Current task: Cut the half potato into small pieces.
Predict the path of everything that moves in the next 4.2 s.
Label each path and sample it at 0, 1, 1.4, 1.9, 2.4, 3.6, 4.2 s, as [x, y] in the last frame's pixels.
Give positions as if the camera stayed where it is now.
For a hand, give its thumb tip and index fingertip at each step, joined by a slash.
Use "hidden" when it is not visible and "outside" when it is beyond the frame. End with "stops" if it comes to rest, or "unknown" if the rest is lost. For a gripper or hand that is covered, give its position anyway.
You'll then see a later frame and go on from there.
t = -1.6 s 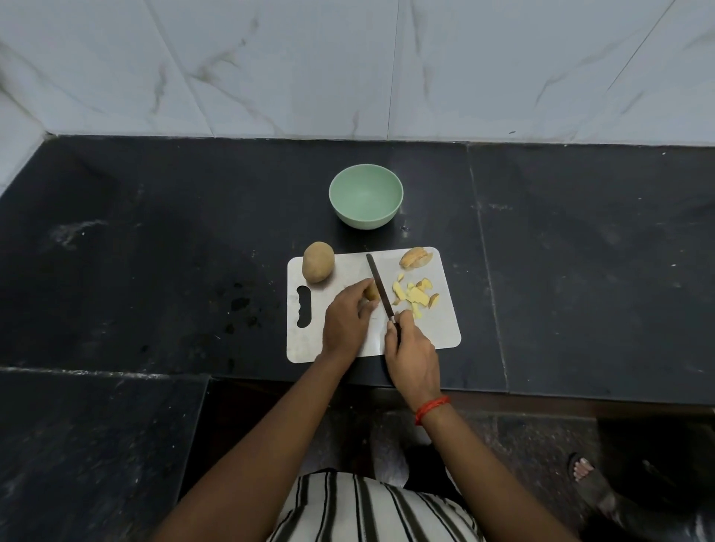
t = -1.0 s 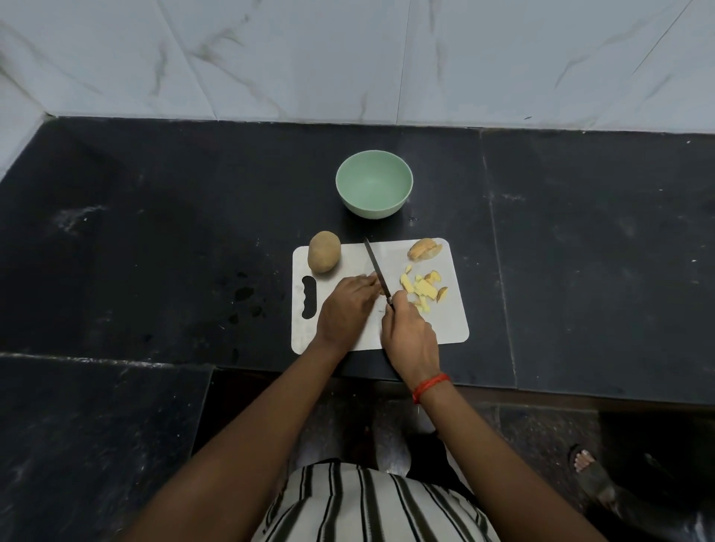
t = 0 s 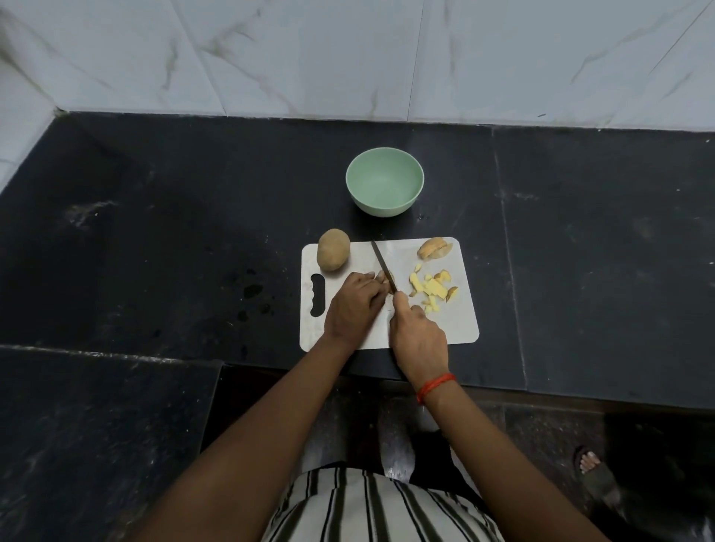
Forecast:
kitchen knife with black handle: [389, 277] [444, 266] [446, 265] [456, 264] [467, 263] [475, 262] [475, 260]
small potato piece: [385, 283] [389, 280] [392, 277] [378, 302] [377, 304] hidden hidden
left hand: [383, 289]/[383, 289] [394, 293]/[389, 270] [396, 283]/[397, 278] [374, 298]/[376, 280] [371, 319]/[361, 287] [441, 250]/[435, 239] [449, 246]/[447, 249]
right hand: [399, 312]/[400, 302] [452, 295]/[454, 299] [451, 297]/[453, 302] [458, 294]/[461, 301] [467, 291]/[469, 298] [474, 289]/[475, 298] [474, 288]/[475, 296]

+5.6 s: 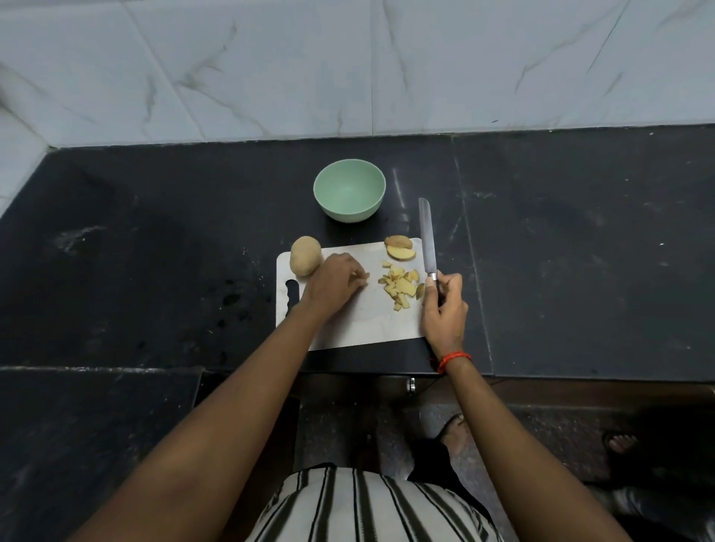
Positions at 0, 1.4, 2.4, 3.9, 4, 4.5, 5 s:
kitchen knife with black handle: [430, 256] [418, 259] [419, 258] [353, 279] [352, 279] [352, 281] [379, 319]
potato slice with skin: [364, 276] [351, 283] stops
left hand: [363, 280]/[362, 277] [342, 295]/[348, 268] [347, 291]/[349, 297] [348, 287]/[348, 290] stops
right hand: [431, 280]/[434, 288] [423, 283]/[427, 292] [423, 283]/[427, 291] [366, 312]/[362, 295] [366, 308]/[362, 296] [370, 305]/[364, 291] [400, 355]/[397, 347]

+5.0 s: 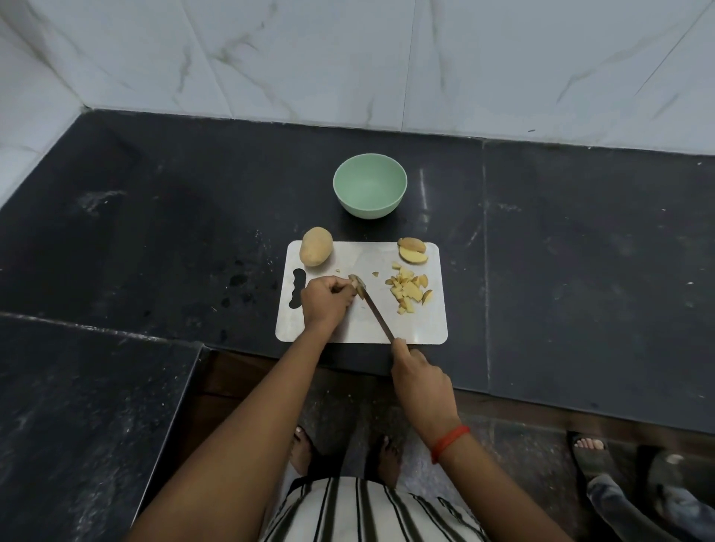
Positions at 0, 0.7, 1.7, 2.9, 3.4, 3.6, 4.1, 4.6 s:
kitchen knife with black handle: [381, 321] [393, 270] [374, 290] [390, 316] [397, 302] [368, 284] [365, 280] [368, 291]
left hand: [353, 285]/[354, 287] [345, 283]/[359, 279] [360, 285]/[355, 286] [361, 285]/[357, 296] stops
right hand: [397, 360]/[396, 351] [398, 297]/[401, 300] [385, 311]/[389, 319] [403, 348]/[406, 341] [409, 327]/[414, 335] [379, 308]/[381, 305] [376, 309]/[379, 306] [384, 319]/[382, 307]

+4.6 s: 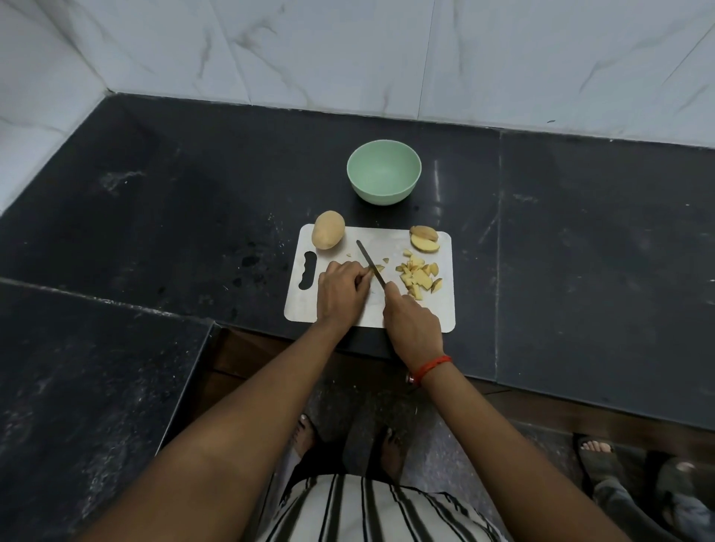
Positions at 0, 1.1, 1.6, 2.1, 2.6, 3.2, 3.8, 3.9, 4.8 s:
kitchen knife with black handle: [378, 275] [369, 268] [388, 305] [372, 281] [365, 274] [386, 315] [421, 273] [426, 270] [458, 262]
potato slice with skin: [372, 269] [372, 270] [372, 270] [371, 271] [371, 271] [371, 270] [384, 267] [385, 265] [402, 264]
left hand: [369, 271]/[363, 285] [364, 275]/[360, 286] [365, 274]/[360, 284] [363, 277]/[360, 287] [360, 279]/[358, 289] [357, 273]/[358, 276] [378, 275]/[380, 268] [382, 269]/[386, 262] [389, 269]/[396, 257]
right hand: [392, 303]/[391, 292] [381, 298]/[383, 293] [401, 339]/[403, 335] [384, 308]/[386, 307] [378, 305]/[378, 293] [401, 347]/[403, 342] [428, 299]/[433, 303] [433, 297]/[438, 304] [460, 286]/[459, 294]

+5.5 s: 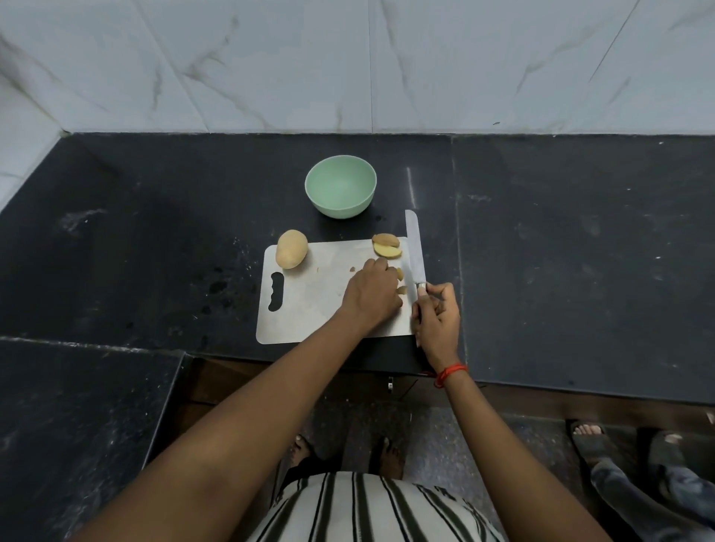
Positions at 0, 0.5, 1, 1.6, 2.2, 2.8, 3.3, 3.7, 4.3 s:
kitchen knife with black handle: [418, 267] [417, 266] [418, 266] [417, 266] [414, 266] [348, 311] [354, 302] [378, 293] [365, 284]
yellow potato slice: [387, 250] [387, 250] [387, 250] [385, 257] [357, 244] [302, 271] [314, 279] stops
pile of chopped potato: [398, 280] [394, 282] [381, 282] [381, 282] [381, 282] [381, 282] [381, 282] [390, 280] [389, 278]
left hand: [395, 286]/[392, 275] [386, 272]/[393, 266] [383, 253]/[391, 241] [385, 262]/[387, 248] [363, 251]/[357, 241] [297, 269]/[294, 269] [310, 275]/[304, 272] [312, 275]/[306, 274] [327, 288]/[318, 272]
right hand: [424, 289]/[423, 296] [423, 290]/[424, 298] [423, 288]/[423, 296] [422, 290]/[423, 297] [421, 289]/[421, 296] [367, 335]/[371, 344] [370, 332]/[368, 331] [388, 329]/[388, 329] [373, 306]/[381, 307]

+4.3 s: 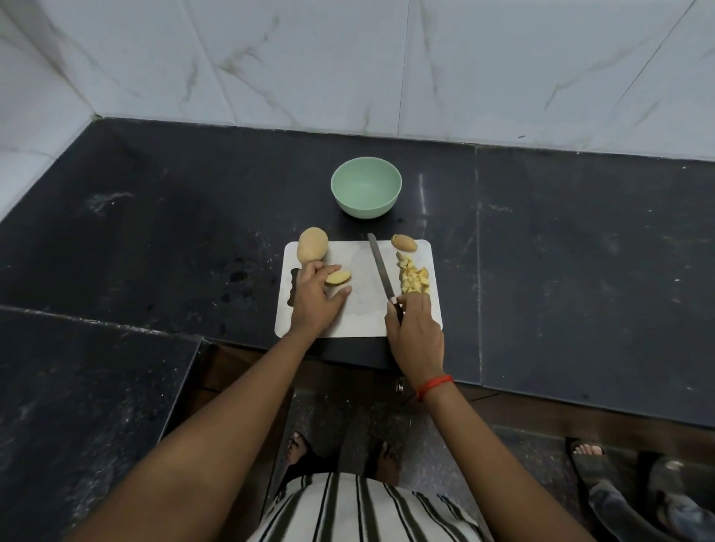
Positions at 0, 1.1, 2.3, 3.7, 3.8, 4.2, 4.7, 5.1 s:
kitchen knife with black handle: [387, 284] [389, 285] [363, 277] [371, 297] [379, 310] [391, 326] [387, 287] [392, 289]
yellow potato slice: [338, 276] [364, 288] [362, 285] [364, 286] [364, 285] [363, 286] [365, 288] [362, 283]
left hand: [347, 285]/[338, 269] [364, 294]/[367, 285] [360, 297]/[359, 291] [357, 297]/[358, 292] [358, 298]/[358, 293] [359, 296]/[356, 296] [348, 290]/[366, 276] [365, 288]/[359, 276]
right hand: [393, 306]/[400, 307] [395, 308]/[401, 306] [374, 302]/[380, 303] [391, 329]/[385, 309] [398, 341]/[394, 329] [408, 355]/[410, 346] [396, 309]/[400, 313] [398, 313]/[400, 316]

